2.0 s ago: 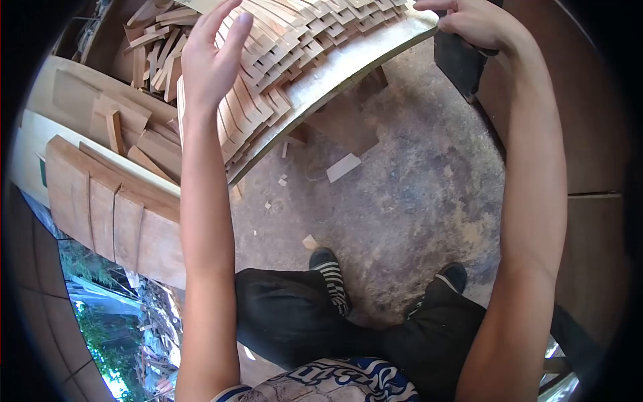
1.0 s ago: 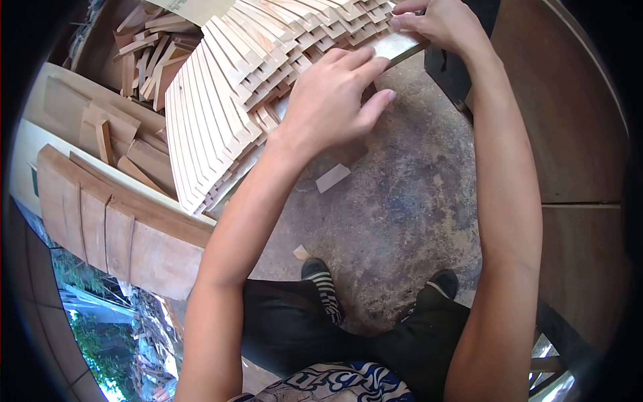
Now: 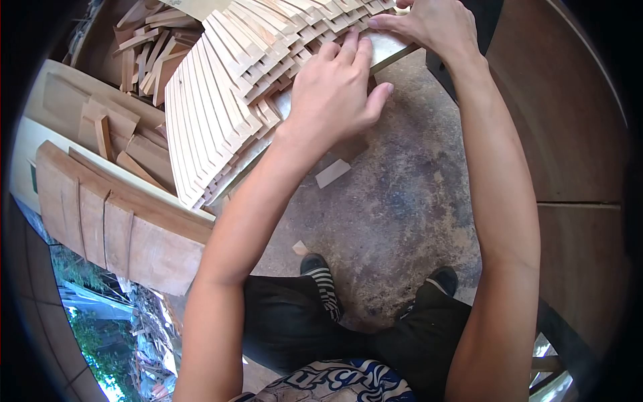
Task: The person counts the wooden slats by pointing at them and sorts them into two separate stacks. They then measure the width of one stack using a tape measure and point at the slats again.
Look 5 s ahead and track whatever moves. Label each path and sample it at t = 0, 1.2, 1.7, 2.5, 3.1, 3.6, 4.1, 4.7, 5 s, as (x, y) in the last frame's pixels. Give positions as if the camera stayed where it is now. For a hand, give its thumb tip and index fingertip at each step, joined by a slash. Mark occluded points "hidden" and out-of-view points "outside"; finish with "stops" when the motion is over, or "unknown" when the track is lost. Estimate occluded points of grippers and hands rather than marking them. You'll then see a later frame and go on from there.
black tape measure with wrist strap: hidden hidden (443, 94) (441, 105) (411, 102) (397, 123) (384, 129) (386, 132) (387, 134)
left hand: (385, 82)/(365, 38) (374, 100)/(347, 48) (365, 98)/(337, 49) (348, 122)/(319, 68) (332, 127)/(307, 76) (294, 156)/(283, 116) (184, 92)/(166, 88) (204, 85)/(190, 74) (243, 66)/(224, 37)
right hand: (380, 1)/outside (419, 36)/(395, 18) (415, 67)/(354, 40) (392, 76)/(312, 42) (376, 86)/(316, 58) (356, 109)/(292, 80) (346, 113)/(294, 78) (336, 118)/(283, 86) (336, 121)/(279, 85)

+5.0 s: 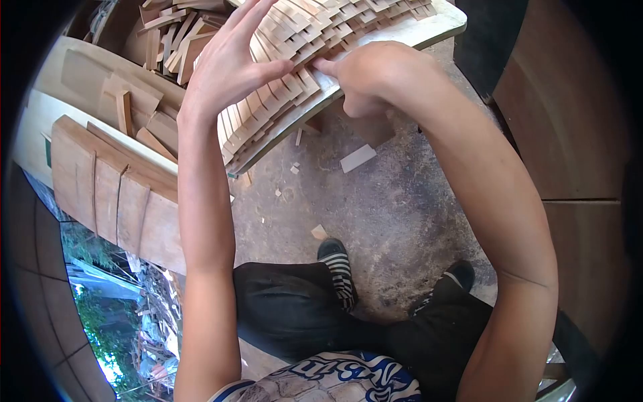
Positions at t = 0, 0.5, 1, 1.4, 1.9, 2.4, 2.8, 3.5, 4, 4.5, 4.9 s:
black tape measure with wrist strap: (424, 108) (426, 111) (416, 112) (458, 89) (438, 83) (459, 67) (463, 67) (466, 66) (481, 75) (477, 74) (474, 79)
left hand: (295, 25)/outside (249, 33)/(237, 29) (294, 48)/(269, 18) (341, 41)/(279, 40) (338, 28)/(275, 30) (299, 17)/(271, 8) (337, 11)/outside (358, 5)/outside outside (311, 12)/outside (339, 34)/outside
right hand: (377, 91)/(320, 55) (372, 85)/(328, 57) (380, 89)/(323, 52) (408, 76)/(338, 41) (413, 68)/(335, 31) (448, 48)/outside (455, 47)/outside (460, 46)/outside (446, 46)/outside (444, 45)/(377, 2) (433, 53)/(375, 15)

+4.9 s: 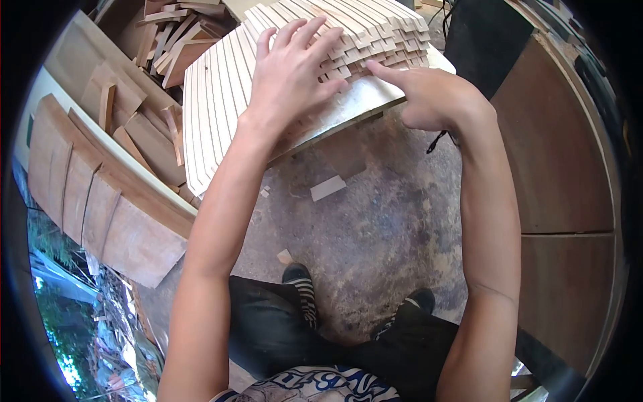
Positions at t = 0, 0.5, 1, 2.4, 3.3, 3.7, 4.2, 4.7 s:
black tape measure with wrist strap: (452, 135) (429, 136) (432, 140) (453, 130) (497, 111) (488, 116) (485, 116) hidden
left hand: (339, 78)/(340, 26) (340, 80)/(341, 27) (349, 72)/(330, 44) (279, 48)/(260, 29) unknown
right hand: (420, 108)/(375, 63) (402, 116)/(362, 71) (399, 119)/(355, 73) (416, 106)/(372, 74) (480, 103)/(442, 50) (470, 106)/(433, 58) (465, 104)/(431, 64) unknown

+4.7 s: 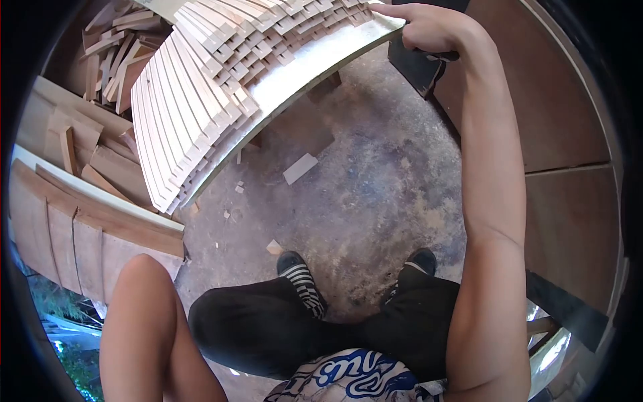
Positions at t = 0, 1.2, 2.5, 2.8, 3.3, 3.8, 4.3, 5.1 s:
black tape measure with wrist strap: hidden (443, 47) (430, 51) (432, 51) (434, 58) (422, 64) (425, 58) (414, 49)

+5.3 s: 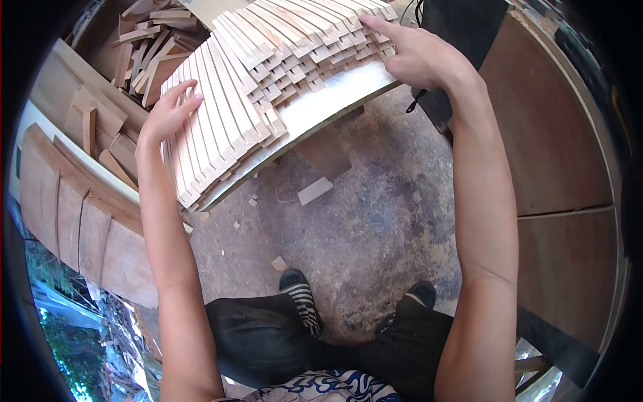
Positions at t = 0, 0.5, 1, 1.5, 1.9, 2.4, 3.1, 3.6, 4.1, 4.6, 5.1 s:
black tape measure with wrist strap: (429, 89) (427, 90) (436, 94) (439, 98) (441, 99) (438, 103) (430, 111) (425, 108) (429, 107) (427, 100) (417, 100)
right hand: (403, 57)/(363, 14) (398, 59)/(366, 37) (406, 67)/(359, 30) (406, 70)/(361, 38) (411, 72)/(363, 48) (407, 79)/(365, 54) (398, 90)/(352, 62) (396, 86)/(353, 60) (395, 82)/(348, 52) (395, 71)/(340, 36) (388, 69)/(334, 28)

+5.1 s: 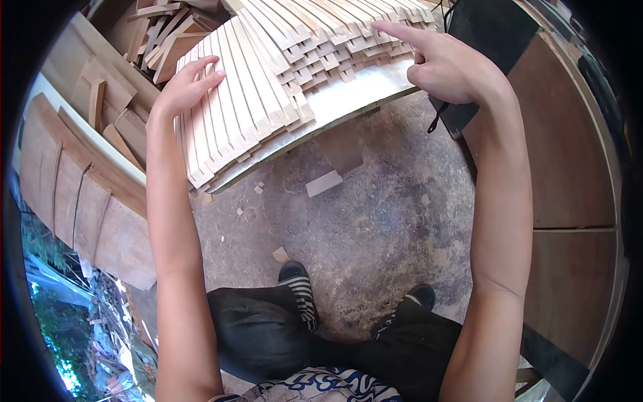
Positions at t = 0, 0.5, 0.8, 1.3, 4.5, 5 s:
black tape measure with wrist strap: (450, 104) (448, 105) (447, 107) (448, 112) hidden (414, 102)
right hand: (427, 69)/(376, 21) (422, 69)/(372, 26) (416, 71)/(369, 36) (416, 81)/(375, 55) unknown

